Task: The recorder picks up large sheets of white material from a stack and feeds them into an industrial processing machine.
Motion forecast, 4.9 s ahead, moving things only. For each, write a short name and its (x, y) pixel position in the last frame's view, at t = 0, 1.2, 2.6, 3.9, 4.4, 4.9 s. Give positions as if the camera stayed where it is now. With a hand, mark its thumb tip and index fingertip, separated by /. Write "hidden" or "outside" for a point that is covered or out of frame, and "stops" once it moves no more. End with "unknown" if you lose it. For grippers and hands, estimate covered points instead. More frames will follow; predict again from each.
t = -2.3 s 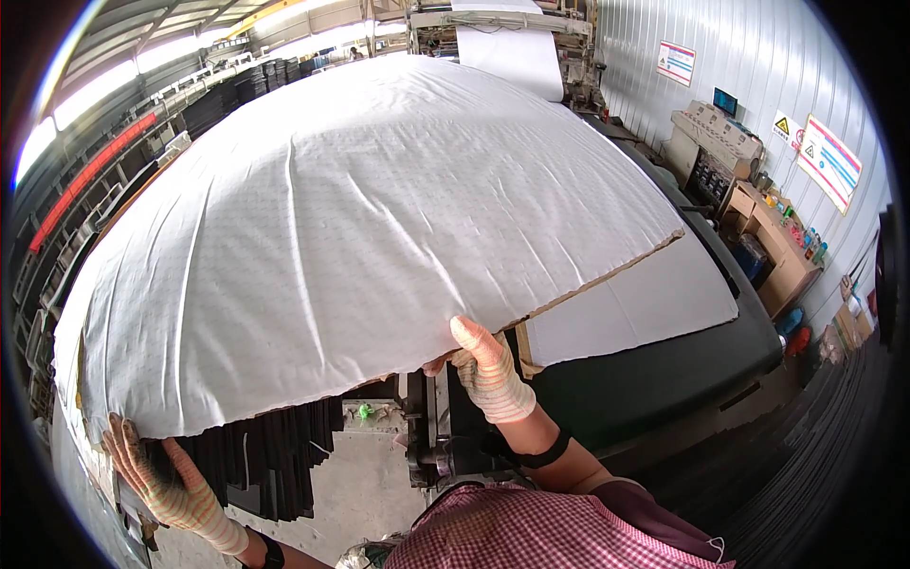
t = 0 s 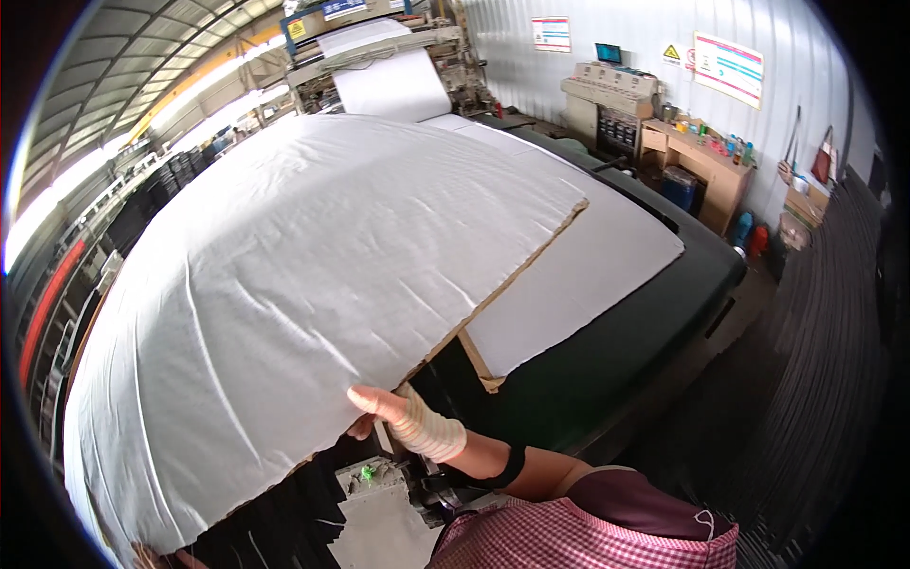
large wrinkled white sheet: (299, 284) (253, 310) stops
right hand: (354, 389)/(343, 408) (371, 381)/(353, 398) stops

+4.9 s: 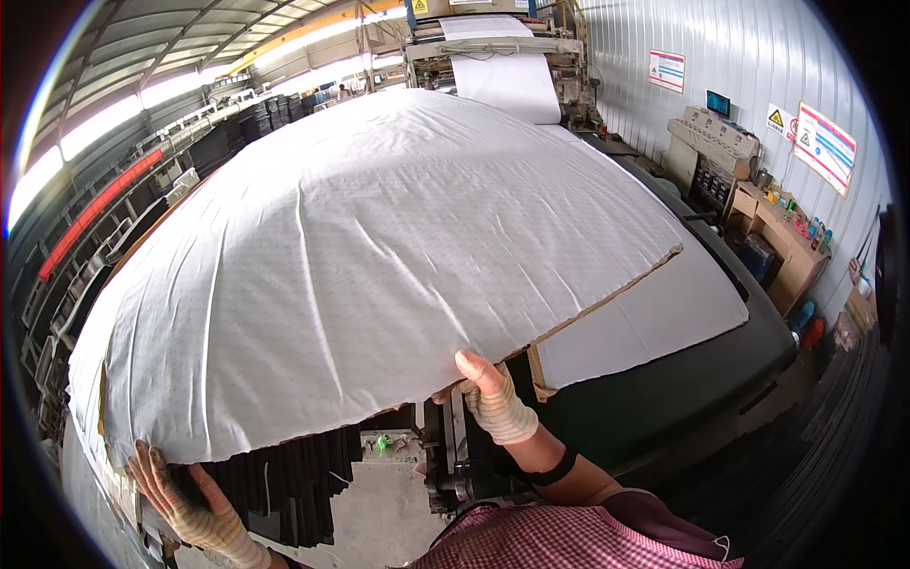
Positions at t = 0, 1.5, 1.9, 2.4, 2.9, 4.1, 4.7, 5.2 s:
right hand: (463, 353)/(433, 365) (462, 353)/(433, 367) (463, 352)/(433, 365) (461, 353)/(433, 366) (461, 353)/(433, 366) (463, 351)/(433, 364) (443, 402)/(442, 407) (553, 495)/(557, 500)

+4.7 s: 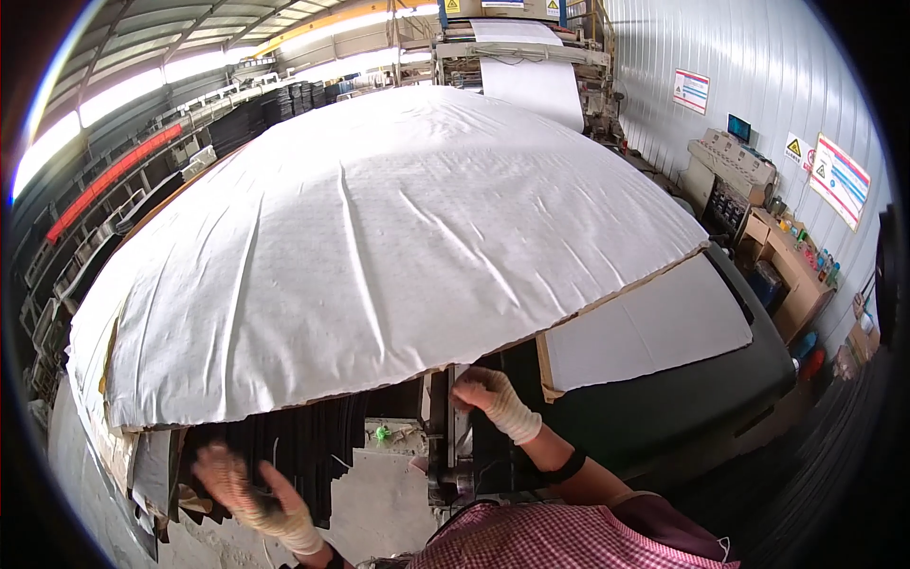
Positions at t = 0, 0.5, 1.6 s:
left hand: (256, 463)/(236, 445) outside outside
right hand: (464, 389)/(461, 394) (551, 497)/(554, 503) (511, 513)/(518, 513)

